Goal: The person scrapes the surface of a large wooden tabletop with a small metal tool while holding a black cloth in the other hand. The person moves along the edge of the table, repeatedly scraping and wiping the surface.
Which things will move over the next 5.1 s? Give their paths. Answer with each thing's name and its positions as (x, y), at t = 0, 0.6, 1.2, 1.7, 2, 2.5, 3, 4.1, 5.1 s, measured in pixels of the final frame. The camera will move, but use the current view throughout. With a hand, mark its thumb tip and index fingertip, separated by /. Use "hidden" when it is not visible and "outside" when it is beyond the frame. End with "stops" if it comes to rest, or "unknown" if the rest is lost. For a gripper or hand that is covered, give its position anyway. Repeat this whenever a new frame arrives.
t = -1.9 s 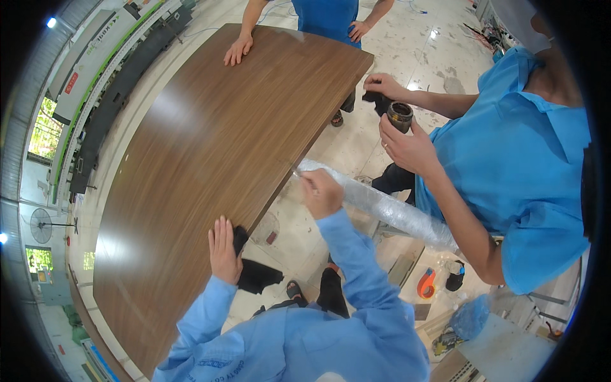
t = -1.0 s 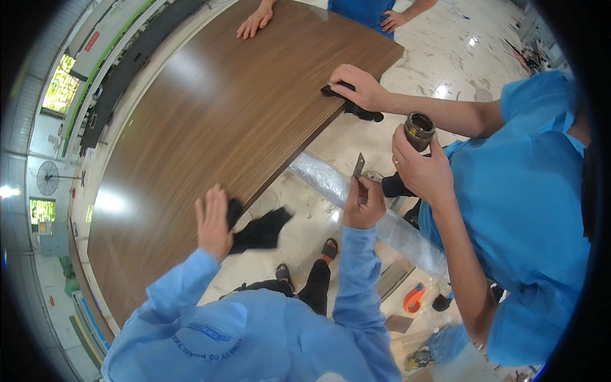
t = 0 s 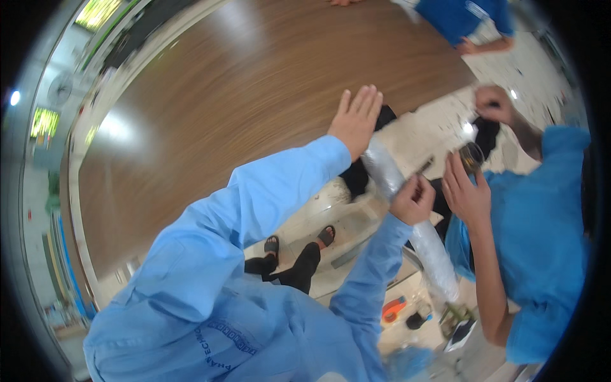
black cloth: (361, 167) (130, 241) (328, 117) (131, 234) (133, 272) (221, 225) (219, 223) (177, 229) (185, 226)
small metal scraper blade: (425, 167) (424, 161) (418, 161) (429, 151) (342, 134) (347, 194) (353, 212) (312, 160) (304, 166)
left hand: (358, 128)/(373, 97) (149, 231)/(146, 219) (388, 131)/(392, 100) (136, 240)/(125, 230) (158, 248)/(150, 237) (226, 177)/(226, 162) (221, 185)/(224, 174) (217, 212)/(215, 198) (230, 207)/(218, 186)
right hand: (412, 176)/(418, 176) (415, 171)/(421, 171) (410, 171)/(414, 170) (422, 161)/(427, 160) (340, 154)/(345, 150) (339, 206)/(346, 204) (345, 224)/(352, 223) (305, 177)/(306, 173) (302, 175)/(304, 172)

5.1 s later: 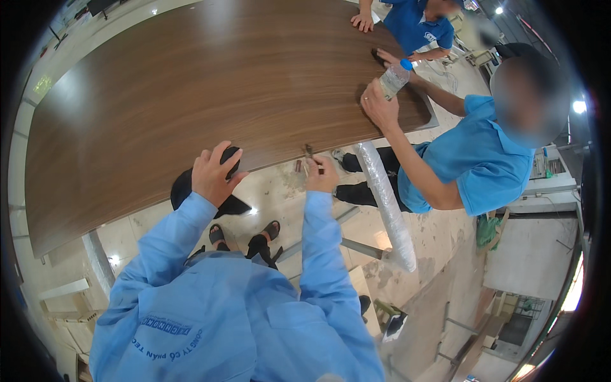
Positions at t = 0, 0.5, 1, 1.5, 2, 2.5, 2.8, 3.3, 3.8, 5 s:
black cloth: (187, 188) (263, 194) (126, 216) (119, 233) (115, 243) (96, 262) (125, 312) (138, 300) stops
small metal scraper blade: (310, 154) (335, 156) (302, 165) (270, 167) (167, 212) (106, 213) (100, 224) (114, 209) (109, 213) (174, 192)
left hand: (243, 176)/(240, 152) (279, 163)/(278, 141) (164, 205)/(164, 183) (112, 207)/(108, 196) (121, 221)/(115, 203) (86, 268)/(85, 265) (120, 328)/(118, 328) (121, 325)/(126, 327) stops
right hand: (306, 161)/(309, 159) (328, 155)/(331, 155) (297, 169)/(297, 167) (259, 181)/(260, 178) (174, 218)/(170, 216) (113, 201)/(105, 207) (99, 208)/(98, 213) (111, 198)/(111, 205) (106, 195)/(107, 203) (166, 175)/(165, 188)

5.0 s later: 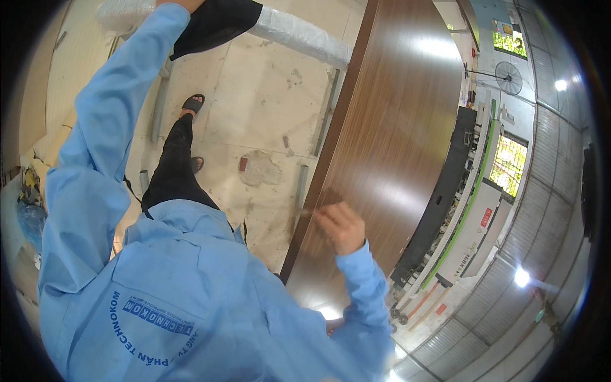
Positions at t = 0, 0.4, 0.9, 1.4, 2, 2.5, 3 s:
black cloth: (218, 23) (223, 26) (287, 183) (316, 50) (272, 96) (286, 132) (289, 144)
small metal scraper blade: (308, 212) (349, 141) (390, 177) (385, 179) (382, 184) (380, 185) (330, 109)
left hand: outside outside (321, 229)/(339, 221) (345, 13)/(344, 7) (338, 99)/(330, 102) (330, 110)/(329, 107) (324, 130)/(323, 115)
right hand: (328, 216)/(319, 210) (353, 149)/(350, 142) (382, 182)/(386, 181) (375, 185)/(378, 185) (372, 190)/(375, 190) (371, 188)/(374, 188) (345, 120)/(346, 114)

